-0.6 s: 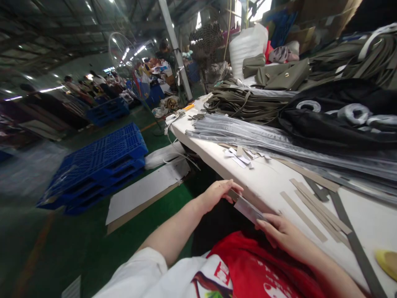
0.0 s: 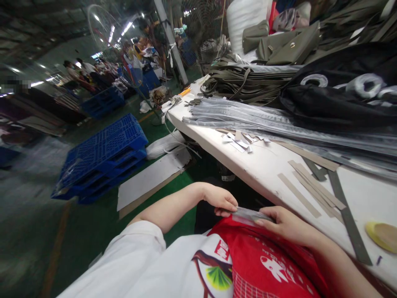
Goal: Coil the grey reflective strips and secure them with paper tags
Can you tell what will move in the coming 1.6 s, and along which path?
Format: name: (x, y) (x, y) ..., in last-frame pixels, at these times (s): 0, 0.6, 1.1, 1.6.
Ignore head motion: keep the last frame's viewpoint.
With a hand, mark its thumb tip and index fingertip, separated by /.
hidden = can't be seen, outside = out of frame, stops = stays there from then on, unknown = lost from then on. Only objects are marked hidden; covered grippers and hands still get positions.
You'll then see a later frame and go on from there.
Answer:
grey reflective strip: (248, 216) (252, 189) (267, 183) (243, 186)
left hand: (242, 217)/(228, 214) (240, 179)/(246, 188) (261, 205)/(265, 210) (240, 178)/(248, 165)
right hand: (256, 223)/(263, 230) (245, 211)/(240, 211) (285, 177)/(283, 187) unknown

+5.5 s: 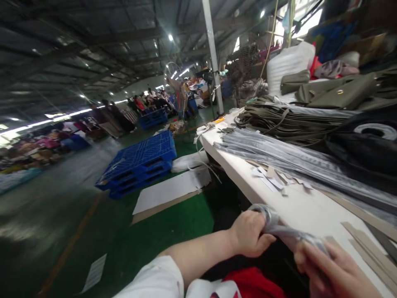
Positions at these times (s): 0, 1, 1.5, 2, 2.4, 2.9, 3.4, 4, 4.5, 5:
grey reflective strip: (273, 223) (250, 191) (285, 228) (297, 240) (306, 275) (309, 279) outside outside outside outside
paper tag strip: (375, 279) (375, 279) (375, 279) (375, 279) (375, 279) (375, 279) (375, 279) (354, 263) (347, 279) outside
left hand: (276, 229)/(270, 228) (241, 173)/(255, 184) (292, 234)/(277, 242) (296, 229)/(296, 242) (313, 258)/(313, 243) (307, 250)/(311, 259) (304, 293)/outside (286, 270)/(283, 278) (297, 279)/(300, 294) (297, 282)/(300, 295)
right hand: (296, 236)/(294, 253) (288, 232)/(292, 253) (306, 250)/(310, 265) (298, 246)/(288, 253) (307, 273)/(302, 270) (320, 285)/(305, 279) (346, 287)/(345, 282) (368, 286)/(374, 292) outside outside

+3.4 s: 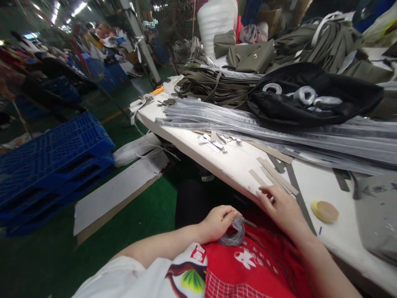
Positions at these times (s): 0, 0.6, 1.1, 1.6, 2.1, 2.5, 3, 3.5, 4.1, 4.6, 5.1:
grey reflective strip: (233, 231) (224, 229) (233, 230) (231, 230) (229, 230) (231, 231) (230, 230) (233, 229) (235, 231) (249, 214) (263, 216)
paper tag strip: (259, 180) (255, 183) (245, 198) (232, 222) (229, 216) (234, 213) (234, 203) (229, 205) (229, 209) (298, 185) (369, 214)
left hand: (237, 213)/(241, 219) (227, 206)/(226, 212) (234, 208)/(237, 215) (234, 209)/(236, 215) (234, 210)/(234, 217) (240, 215)/(236, 219) (236, 214)/(233, 217) (238, 220)/(234, 219) (245, 227)/(239, 222) (257, 203)/(251, 204) (266, 212)/(261, 209)
right hand: (257, 197)/(257, 194) (267, 190)/(269, 191) (266, 208)/(266, 209) (242, 225)/(250, 234) (236, 220)/(241, 225) (240, 212)/(242, 218) (234, 210)/(234, 216) (239, 216)/(237, 219) (243, 221)/(243, 226) (269, 224)/(260, 206) outside

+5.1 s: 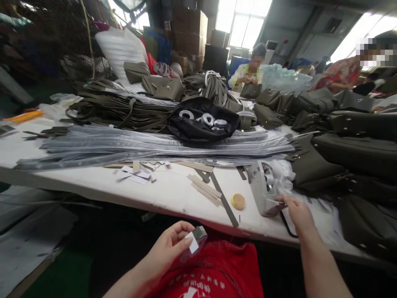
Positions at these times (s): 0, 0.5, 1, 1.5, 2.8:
grey reflective strip: (194, 243) (199, 242) (177, 235) (157, 250) (174, 207)
paper tag strip: (192, 243) (195, 244) (191, 230) (176, 238) (182, 207)
left hand: (194, 238)/(193, 233) (196, 238)/(195, 234) (191, 235)/(189, 230) (178, 236)/(178, 230) unknown
right hand: (283, 195)/(277, 199) (282, 213)/(283, 217) (236, 224)/(236, 228) (178, 244)/(188, 250) (179, 211)/(180, 201)

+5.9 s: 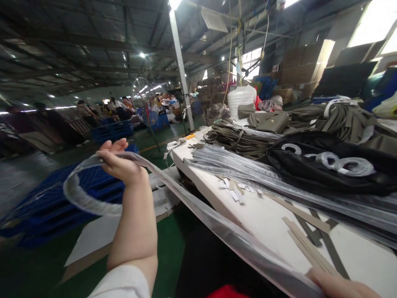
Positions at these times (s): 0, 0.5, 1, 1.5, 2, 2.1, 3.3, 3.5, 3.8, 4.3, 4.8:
grey reflective strip: (180, 195) (228, 195) (212, 275) (234, 288) (240, 277) (240, 275) (282, 258) (275, 259) (258, 241) (254, 229) (263, 239)
left hand: (100, 154)/(115, 140) (216, 211)/(230, 237) (204, 285)/outside (231, 295)/outside (242, 273)/(232, 281) (245, 261)/(235, 283) (274, 259)/(274, 285) (275, 246)/(289, 272) (262, 244)/(261, 237) (246, 214)/(270, 232) (257, 239)/(252, 253)

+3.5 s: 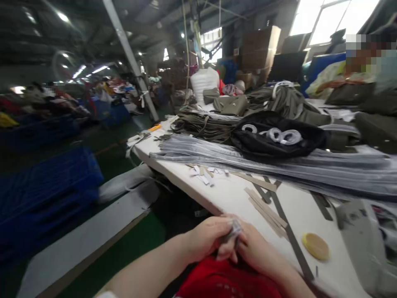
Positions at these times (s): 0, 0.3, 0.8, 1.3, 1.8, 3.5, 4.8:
grey reflective strip: (233, 230) (219, 220) (216, 210) (224, 217) (220, 224) (254, 244) (256, 242)
left hand: (230, 221)/(242, 237) (221, 222)/(224, 215) (204, 200)/(227, 210) (218, 218)/(218, 230) (212, 201)/(223, 226) (254, 232)/(250, 259) (253, 228)/(255, 258)
right hand: (231, 236)/(225, 230) (229, 251)/(227, 272) (212, 229)/(209, 233) (233, 214)/(234, 217) (219, 221)/(218, 230) outside unknown

